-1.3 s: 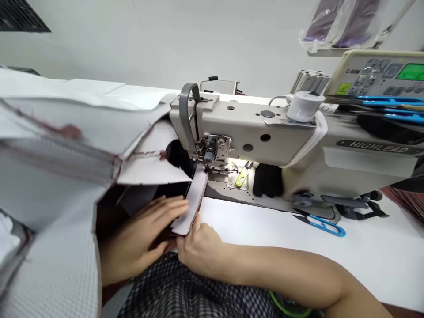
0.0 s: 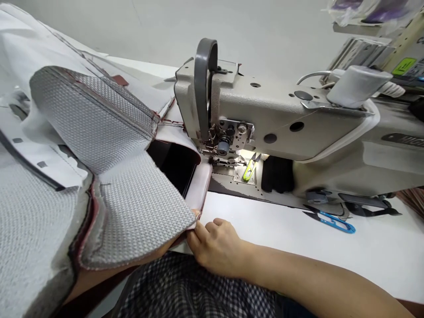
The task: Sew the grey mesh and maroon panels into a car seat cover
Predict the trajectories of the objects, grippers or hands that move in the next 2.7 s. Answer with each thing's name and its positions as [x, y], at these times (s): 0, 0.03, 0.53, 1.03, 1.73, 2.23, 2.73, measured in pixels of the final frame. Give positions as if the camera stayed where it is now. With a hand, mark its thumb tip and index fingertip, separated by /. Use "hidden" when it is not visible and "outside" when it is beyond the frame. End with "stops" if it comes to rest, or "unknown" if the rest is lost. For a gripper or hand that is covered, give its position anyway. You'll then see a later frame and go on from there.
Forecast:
maroon and grey mesh car seat cover: [89, 168] [89, 167] [104, 150] [112, 144] [102, 140] [111, 144] [105, 147]
left hand: [180, 225]/[195, 222] [180, 224]/[195, 221] [188, 200]/[201, 197] [198, 178]/[208, 177] [193, 176]/[203, 181] unknown
right hand: [195, 240]/[194, 238] [195, 238]/[195, 237] [200, 210]/[201, 211] [208, 188]/[207, 190] [150, 242]/[156, 241] [209, 185]/[198, 184] [145, 246]/[150, 249]

